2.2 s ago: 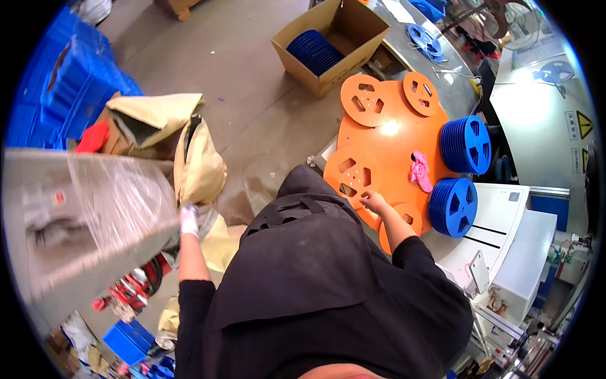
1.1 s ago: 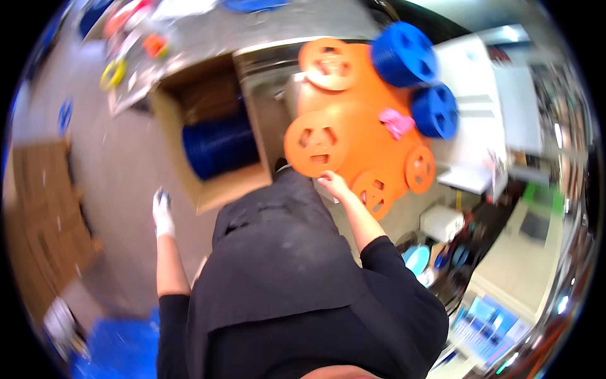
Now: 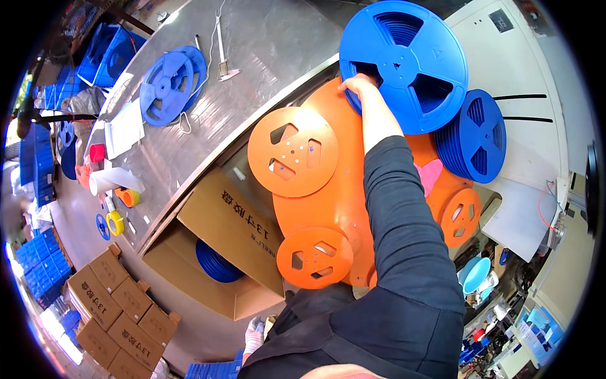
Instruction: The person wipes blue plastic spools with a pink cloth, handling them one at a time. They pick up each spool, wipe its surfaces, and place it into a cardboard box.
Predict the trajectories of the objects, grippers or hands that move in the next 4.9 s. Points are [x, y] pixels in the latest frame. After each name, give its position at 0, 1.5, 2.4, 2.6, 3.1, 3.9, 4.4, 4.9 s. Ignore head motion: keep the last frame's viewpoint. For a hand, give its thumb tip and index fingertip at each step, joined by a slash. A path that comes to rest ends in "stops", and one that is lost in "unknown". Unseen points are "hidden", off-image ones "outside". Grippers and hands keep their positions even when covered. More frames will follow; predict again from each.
stack of blue spools: [403, 66] [251, 339] [300, 357] [305, 355] [346, 342] [396, 328] [405, 318] [410, 307]
pink cloth: [429, 176] [429, 176] [429, 176] [429, 176] [429, 176] [411, 174] [379, 223] [379, 223]
left hand: [263, 324]/[260, 318] [197, 313]/[192, 305] [252, 351]/[242, 344] outside [246, 295]/[250, 296] [407, 182]/[407, 173] [455, 176]/[461, 162] [475, 124]/[477, 118]
right hand: [340, 88]/[353, 80] outside outside outside outside [407, 370]/[407, 355] [413, 365]/[414, 346] [416, 352]/[417, 334]

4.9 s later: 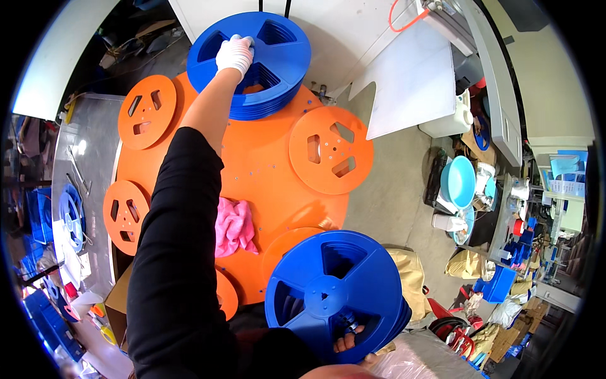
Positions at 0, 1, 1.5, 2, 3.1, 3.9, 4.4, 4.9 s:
stack of blue spools: [335, 297] [325, 305] [302, 358] outside outside outside outside outside
pink cloth: [234, 227] [225, 218] [269, 307] outside outside outside outside outside
blue plastic spool: hidden hidden hidden hidden outside outside [155, 372] outside
left hand: [250, 51]/[251, 43] [234, 240]/[236, 223] [272, 318]/[272, 299] outside outside outside outside outside
right hand: [370, 355]/[360, 329] [363, 359]/[350, 331] outside/[329, 361] outside outside outside outside outside

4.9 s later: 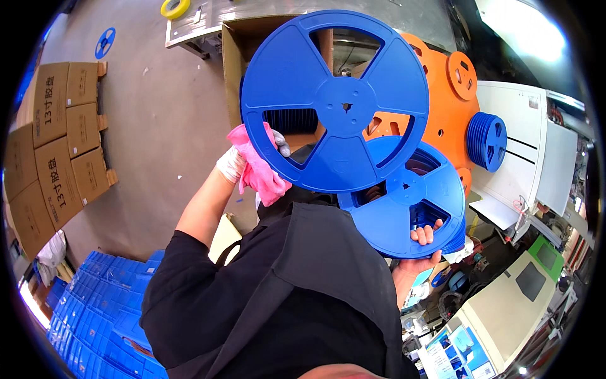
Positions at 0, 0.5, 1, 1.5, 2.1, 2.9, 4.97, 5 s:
stack of blue spools: [407, 197] [407, 198] [404, 202] [402, 201] [402, 206] [400, 212] [410, 204] [411, 203]
pink cloth: [259, 168] [324, 187] [315, 183] [314, 181] [275, 122] [301, 101] [332, 119] [333, 118]
blue plastic spool: [336, 102] [334, 98] [351, 110] [341, 104] [285, 83] [302, 64] hidden hidden
left hand: [260, 139]/[278, 140] [318, 178]/[322, 159] [310, 170]/[315, 165] [305, 170]/[313, 158] [271, 104]/[273, 101] [301, 90]/[300, 83] [332, 163]/[342, 165] [332, 163]/[343, 164]
right hand: [440, 253]/[440, 219] [438, 253]/[439, 220] [434, 255]/[436, 222] [436, 255]/[437, 222] [432, 261]/[434, 232] [428, 265]/[431, 237] [431, 268]/[434, 231] [432, 268]/[435, 231]

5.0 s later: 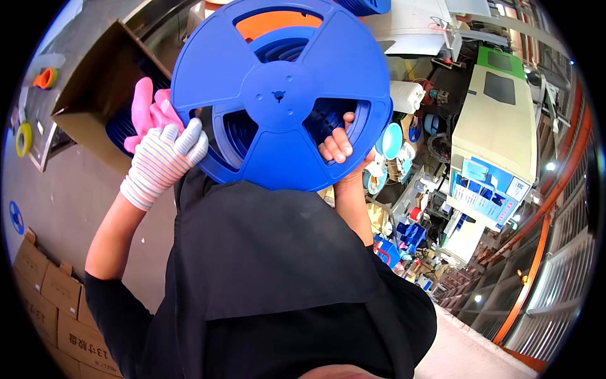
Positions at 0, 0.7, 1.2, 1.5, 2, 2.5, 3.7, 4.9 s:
stack of blue spools: [299, 106] [297, 112] [289, 114] [292, 115] [297, 114] [293, 115] [295, 118] [297, 119]
pink cloth: [151, 111] [160, 124] [183, 180] [170, 194] [149, 205] [150, 208] [149, 225] [131, 183]
blue plastic spool: [280, 96] [271, 96] [257, 107] [182, 93] [155, 85] [156, 96] [160, 110] [110, 122]
left hand: [188, 145]/[196, 137] [189, 147]/[200, 140] [190, 167]/[203, 149] [166, 166]/[171, 149] [113, 183]/[125, 154] [118, 191]/[129, 161] [119, 204]/[123, 183] [107, 164]/[108, 155]
right hand: [377, 153]/[349, 113] [371, 135]/[339, 98] [356, 117]/[332, 91] [354, 123]/[331, 96] [355, 132]/[337, 101] [354, 133]/[337, 103] [350, 133]/[330, 104] [356, 139]/[340, 110]

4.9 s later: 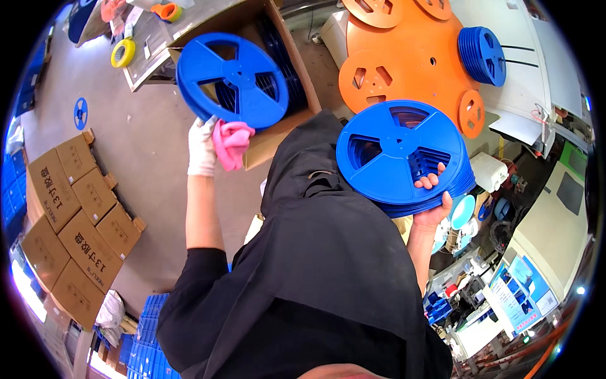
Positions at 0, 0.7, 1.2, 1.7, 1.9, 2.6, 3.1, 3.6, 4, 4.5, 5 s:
stack of blue spools: [404, 157] [409, 160] [411, 142] [415, 130] [405, 127] [407, 149] stops
pink cloth: [231, 143] [265, 90] [301, 95] [314, 97] [308, 89] [275, 159] [258, 165] [264, 164] [255, 166] [255, 108] [269, 102]
blue plastic spool: [234, 81] [253, 48] hidden hidden hidden hidden hidden hidden hidden hidden hidden
blue plastic spool: hidden hidden hidden [413, 129] [406, 118] [329, 70] [324, 77] [330, 77] [286, 79] [238, 70] [253, 60]
left hand: [216, 115]/[219, 108] [258, 68]/[258, 66] [298, 95]/[306, 74] [326, 135]/[341, 132] [320, 124]/[334, 119] [258, 124]/[277, 113] [239, 131]/[258, 120] [242, 132]/[264, 120] [235, 139]/[249, 124] [242, 90]/[242, 86] [261, 84]/[253, 80]
right hand: [447, 195]/[441, 164] [445, 203]/[444, 173] [456, 209]/[456, 175] [463, 207]/[457, 171] [469, 190]/[459, 152] [444, 157]/[433, 134] [450, 168]/[432, 148] [449, 168]/[435, 150] [451, 169]/[439, 150] [452, 172]/[441, 154] [451, 176]/[441, 158]

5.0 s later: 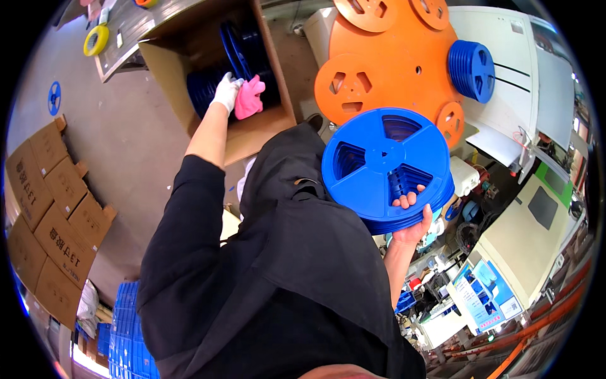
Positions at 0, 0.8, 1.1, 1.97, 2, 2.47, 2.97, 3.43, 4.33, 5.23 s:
stack of blue spools: [387, 170] [388, 164] [386, 161] [382, 154] [383, 154] [379, 156] [381, 152] [384, 157] [380, 148] [384, 158]
pink cloth: [249, 98] [272, 124] [276, 137] [242, 181] [243, 183] [241, 181] [234, 128] [250, 87] [251, 117] [266, 122]
blue plastic spool: hidden [389, 162] [387, 161] [269, 67] [270, 68] [269, 76] [214, 74] [229, 40] hidden hidden
left hand: [242, 79]/[233, 72] [290, 164]/[310, 160] [291, 175]/[316, 168] [206, 154]/[224, 130] [206, 156]/[224, 131] [205, 157]/[229, 132] [221, 106]/[222, 101] [238, 68]/[240, 65] [281, 137]/[300, 123] [286, 160]/[302, 159]
right hand: [428, 206]/[421, 185] [448, 234]/[444, 202] [459, 215]/[449, 177] [432, 180]/[422, 158] [432, 181]/[423, 158] [431, 179]/[421, 157] [430, 183]/[423, 162] [428, 189]/[421, 169] [443, 199]/[436, 170] [448, 215]/[442, 181]

